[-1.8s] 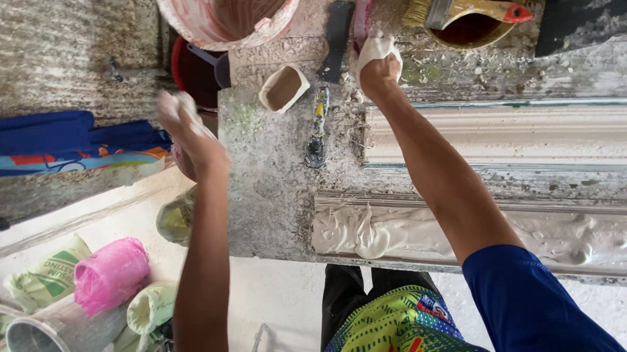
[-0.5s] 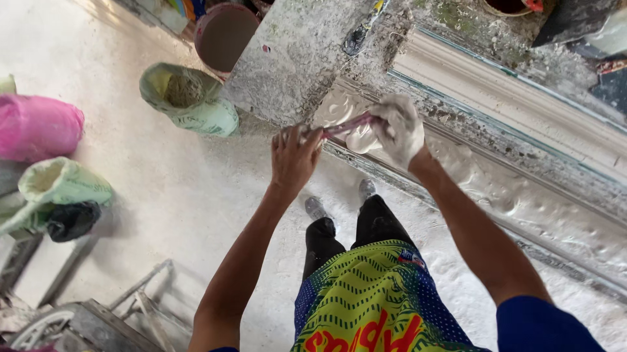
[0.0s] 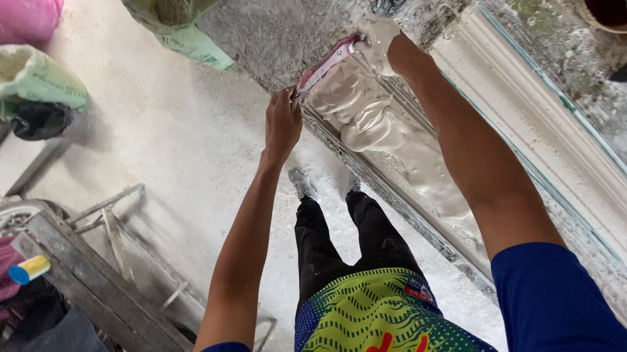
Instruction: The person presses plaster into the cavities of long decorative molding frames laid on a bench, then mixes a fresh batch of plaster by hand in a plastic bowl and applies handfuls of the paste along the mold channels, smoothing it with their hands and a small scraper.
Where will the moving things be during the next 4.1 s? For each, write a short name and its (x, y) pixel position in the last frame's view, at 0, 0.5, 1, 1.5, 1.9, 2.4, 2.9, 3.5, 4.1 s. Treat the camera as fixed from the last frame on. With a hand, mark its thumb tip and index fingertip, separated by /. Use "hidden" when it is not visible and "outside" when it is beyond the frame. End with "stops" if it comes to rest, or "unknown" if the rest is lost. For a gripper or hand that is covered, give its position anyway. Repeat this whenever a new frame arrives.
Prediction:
pink curved scraper: (326, 65) (327, 68) (329, 71) (344, 83) (360, 101) (399, 141) (456, 181) (523, 249) (604, 333)
left hand: (296, 101)/(294, 84) (303, 106)/(297, 94) (305, 111)/(301, 96) (320, 123)/(316, 109) (336, 141)/(333, 128) (378, 175)/(376, 164) (433, 214)/(429, 203) (498, 279)/(498, 269) outside/(586, 349)
right hand: (360, 56)/(356, 42) (352, 44)/(345, 34) (354, 42)/(344, 32) (385, 66)/(379, 57) (401, 87)/(391, 76) (433, 124)/(423, 110) (492, 160)/(479, 155) (558, 232)/(547, 228) outside/(623, 310)

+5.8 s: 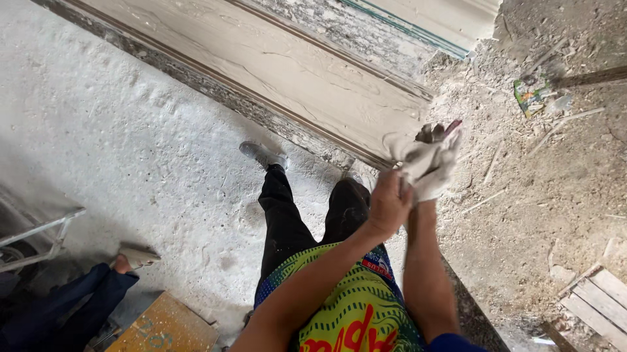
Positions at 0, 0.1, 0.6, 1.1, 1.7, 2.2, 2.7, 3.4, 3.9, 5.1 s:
pink curved scraper: (431, 150) (433, 156) (394, 59) (67, 21) outside outside outside (176, 5) (281, 62) (440, 157)
left hand: (406, 181)/(400, 170) (420, 190)/(412, 176) (352, 115)/(357, 108) (87, 74)/(88, 63) outside outside outside (153, 31)/(140, 21) (270, 95)/(257, 87) (384, 188)/(379, 168)
right hand: (446, 146)/(453, 123) (442, 147)/(447, 131) (529, 69)/(519, 68) outside outside outside outside outside (298, 23)/(299, 22) (566, 56)/(541, 59)

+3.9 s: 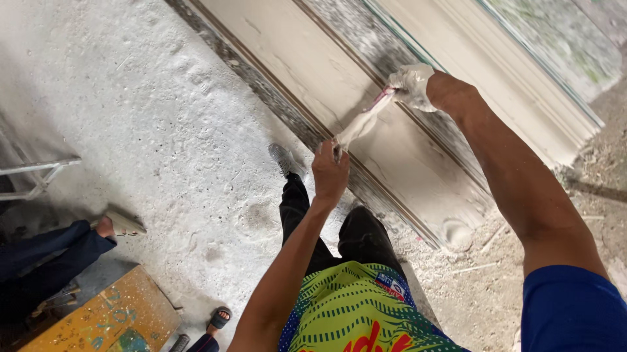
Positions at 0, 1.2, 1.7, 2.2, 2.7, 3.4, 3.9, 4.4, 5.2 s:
pink curved scraper: (364, 118) (491, 260) outside outside outside outside outside outside outside
left hand: (347, 148)/(338, 138) (434, 273)/(434, 253) (206, 35)/(202, 28) outside outside outside outside outside outside
right hand: (389, 86)/(390, 86) outside/(606, 207) outside outside outside outside outside outside outside

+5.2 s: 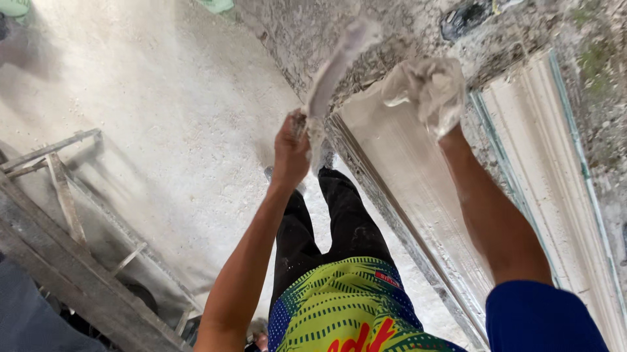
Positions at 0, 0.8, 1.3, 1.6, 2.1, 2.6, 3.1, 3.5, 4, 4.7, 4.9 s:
pink curved scraper: (331, 73) (372, 86) (380, 84) (380, 96) (399, 126) (421, 168) (449, 205) (474, 254) (511, 320) outside outside
left hand: (312, 130)/(313, 112) (337, 126)/(334, 108) (346, 123)/(342, 110) (347, 131)/(343, 117) (364, 158)/(362, 144) (388, 193)/(387, 182) (419, 227)/(417, 219) (446, 271)/(446, 267) (484, 331)/(484, 330) outside outside
right hand: (439, 71)/(433, 53) (410, 69)/(407, 52) (426, 76)/(431, 72) (424, 74)/(418, 54) (451, 125)/(442, 88) (494, 177)/(466, 133) (483, 198)/(483, 194) (500, 246)/(498, 228) (544, 321)/(537, 294) outside outside

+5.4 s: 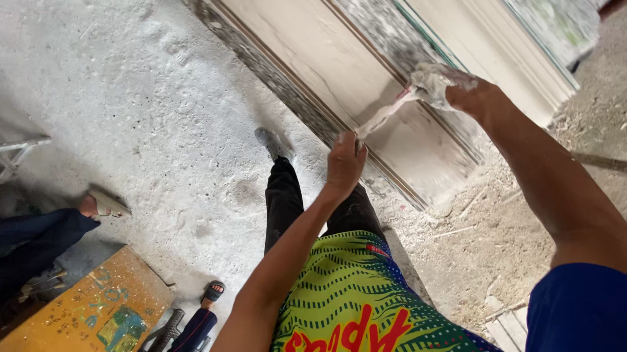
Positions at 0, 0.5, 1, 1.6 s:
pink curved scraper: (384, 113) (466, 217) (438, 211) (276, 19)
left hand: (365, 145)/(356, 138) (443, 240)/(445, 218) (400, 239)/(398, 229) (268, 86)/(269, 69)
right hand: (410, 96)/(412, 90) (474, 215)/(472, 193) (569, 184)/(553, 167) (292, 78)/(282, 71)

